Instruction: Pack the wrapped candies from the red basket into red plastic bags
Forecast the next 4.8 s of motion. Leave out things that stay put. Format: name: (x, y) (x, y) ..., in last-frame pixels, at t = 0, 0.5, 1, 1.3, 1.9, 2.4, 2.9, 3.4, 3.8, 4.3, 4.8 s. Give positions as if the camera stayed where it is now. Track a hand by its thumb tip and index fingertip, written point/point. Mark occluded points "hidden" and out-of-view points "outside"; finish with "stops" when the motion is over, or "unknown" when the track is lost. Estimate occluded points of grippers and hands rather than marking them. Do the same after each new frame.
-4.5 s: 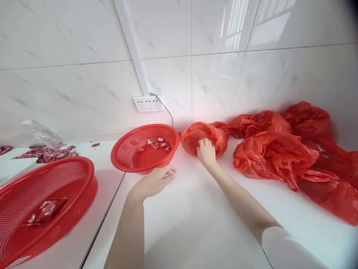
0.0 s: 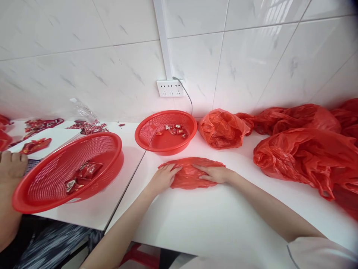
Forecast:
red perforated plastic basket: (166, 132) (166, 132) (166, 132) (166, 132) (169, 121) (182, 120) (182, 122) (178, 122) (186, 123) (173, 121) (194, 125)
bunch of red wrapped candies: (175, 131) (175, 131) (175, 131) (175, 131) (185, 127) (188, 144) (189, 144) (187, 143) (195, 142) (187, 140) (194, 146)
left hand: (174, 175)/(183, 168) (189, 171)/(189, 164) (194, 173)/(192, 162) (166, 144)/(176, 152) (176, 155)/(176, 155) (182, 159)/(184, 154) (181, 158)/(182, 153) (180, 158)/(180, 152) (182, 159)/(183, 155) (178, 156)/(179, 152) (186, 161)/(187, 157)
right hand: (201, 179)/(193, 165) (199, 172)/(193, 169) (197, 178)/(194, 159) (199, 169)/(196, 164) (196, 137)/(191, 132) (192, 150)/(190, 142) (189, 154)/(185, 153) (191, 150)/(188, 151) (187, 167)/(182, 159) (189, 154)/(182, 153) (200, 144)/(200, 147)

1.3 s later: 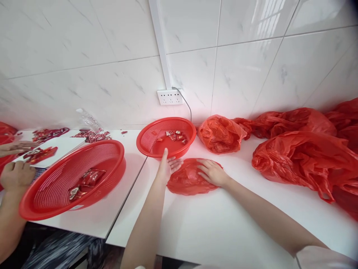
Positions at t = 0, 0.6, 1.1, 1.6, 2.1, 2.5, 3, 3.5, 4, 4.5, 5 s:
red perforated plastic basket: (166, 138) (169, 128) (181, 126) (181, 128) (178, 128) (185, 129) (173, 127) (193, 131) (180, 128) (183, 128) (180, 128)
bunch of red wrapped candies: (175, 137) (185, 132) (187, 148) (188, 148) (186, 147) (194, 147) (187, 144) (194, 150) (190, 149) stops
left hand: (167, 149)/(176, 157) (176, 160)/(176, 159) (182, 164)/(184, 159) (181, 163)/(182, 158) (180, 162)/(180, 156) (182, 164)/(183, 160) (178, 161)/(179, 157) (185, 166)/(187, 161) (180, 163)/(180, 156) (183, 164)/(184, 157) (180, 162)/(180, 156)
right hand: (199, 173)/(196, 168) (195, 142)/(190, 137) (192, 155)/(189, 147) (188, 159)/(185, 158) (191, 154)/(188, 156) (187, 172)/(182, 164) (189, 158)/(182, 158) (199, 149)/(199, 152) (196, 157)/(198, 156) (195, 152)/(192, 150) (197, 149)/(193, 145)

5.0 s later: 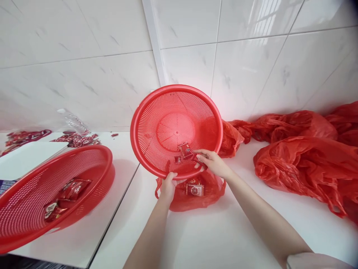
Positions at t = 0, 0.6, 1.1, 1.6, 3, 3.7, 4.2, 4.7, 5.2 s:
red plastic bag with handles: (194, 192) (194, 192) (194, 192) (194, 192) (194, 192) (194, 192) (194, 192) (194, 192) (187, 195)
red perforated plastic basket: (176, 132) (200, 135) (175, 130) (186, 131) (219, 94) (197, 103) (13, 264) (37, 226) (49, 208)
red perforated plastic basket: (55, 197) (55, 197) (55, 197) (55, 197) (51, 197) (142, 148) (147, 147) (151, 145) (152, 145)
bunch of red wrapped candies: (186, 155) (201, 155) (194, 182) (196, 190) stops
bunch of red wrapped candies: (67, 199) (67, 199) (67, 199) (67, 199) (64, 203) (146, 151) (147, 150) (148, 149) (152, 148)
left hand: (177, 172)/(177, 164) (190, 180)/(191, 173) (178, 173)/(177, 168) (176, 173)/(174, 166) (102, 180)/(106, 180) (152, 162)/(153, 160) unknown
right hand: (196, 156)/(191, 152) (189, 169)/(186, 161) (193, 165)/(187, 163) (194, 179)/(191, 161) (227, 137)/(226, 135) (220, 143)/(216, 142) (139, 208)/(133, 218) unknown

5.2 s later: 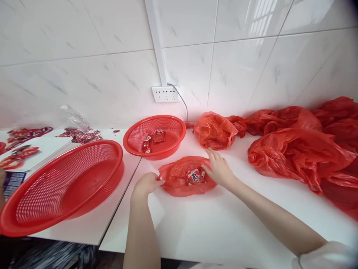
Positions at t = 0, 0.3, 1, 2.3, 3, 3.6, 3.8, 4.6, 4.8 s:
red plastic bag with handles: (187, 177) (194, 175) (217, 184) (206, 170) (207, 168) (197, 165) (204, 167) (217, 154) (220, 165)
left hand: (164, 179)/(159, 184) (157, 159)/(160, 160) (206, 145)/(206, 151) (199, 161)/(202, 160) (202, 159)/(198, 157) (200, 149)/(194, 143) (201, 154)/(201, 149) (179, 137)/(183, 144) (195, 149)/(194, 158)
right hand: (204, 167)/(203, 153) (226, 153)/(222, 145) (206, 141)/(190, 135) (205, 160)/(195, 143) (201, 161)/(203, 155) (201, 152)/(198, 155) (207, 145)/(208, 149) (242, 130)/(238, 128) (235, 138)/(234, 141)

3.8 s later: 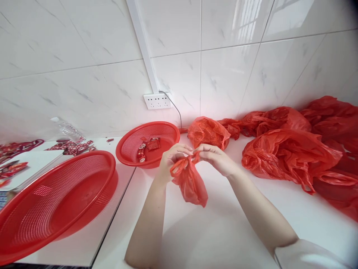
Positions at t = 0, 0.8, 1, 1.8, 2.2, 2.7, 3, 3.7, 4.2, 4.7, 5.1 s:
red plastic bag stuffed with spare bags: (208, 133) (208, 133) (208, 133) (208, 133) (208, 133) (208, 133) (207, 135) (206, 144) (207, 149) (211, 147) (212, 134)
red plastic bag with handles: (190, 182) (204, 166) (210, 175) (269, 222) outside outside hidden hidden hidden hidden hidden
red plastic bag with handles: hidden hidden hidden hidden hidden hidden hidden hidden hidden (196, 161) (183, 161)
left hand: (193, 163)/(192, 158) (170, 147)/(175, 153) (187, 157)/(187, 166) (188, 157)/(189, 157) (188, 157)/(189, 157) (185, 160)/(188, 160) (185, 161)/(188, 162) (187, 159)/(189, 160) (208, 169)/(206, 156) (194, 151)/(191, 142) (175, 151)/(184, 143)
right hand: (198, 154)/(199, 157) (233, 136)/(229, 134) (227, 144)/(226, 146) (277, 202)/(252, 194) outside (278, 141)/(273, 135) (205, 152)/(206, 151) (205, 148)/(207, 151) (205, 148)/(206, 137) (202, 159)/(200, 160) (206, 156)/(203, 149)

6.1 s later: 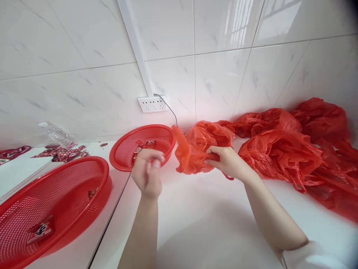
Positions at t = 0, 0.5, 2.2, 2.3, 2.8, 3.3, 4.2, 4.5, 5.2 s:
red perforated plastic basket: (143, 147) (143, 147) (143, 147) (143, 147) (143, 147) (143, 147) (157, 130) (170, 128) (154, 133)
red plastic bag with handles: (192, 158) (185, 170) (185, 181) (186, 181) (187, 189) (185, 192) (184, 196) stops
bunch of red wrapped candies: (143, 147) (143, 147) (143, 147) (143, 147) (143, 147) (143, 147) (167, 155) (173, 156) (165, 156)
left hand: (160, 162)/(164, 158) (200, 168)/(199, 172) (166, 182)/(167, 179) (176, 178)/(175, 177) unknown
right hand: (208, 160)/(211, 162) (209, 166)/(207, 167) (205, 187)/(204, 186) (203, 188)/(200, 185) (203, 195)/(190, 179) (190, 189)/(181, 182) (187, 181)/(183, 183) (186, 176)/(184, 162) (189, 165)/(187, 169)

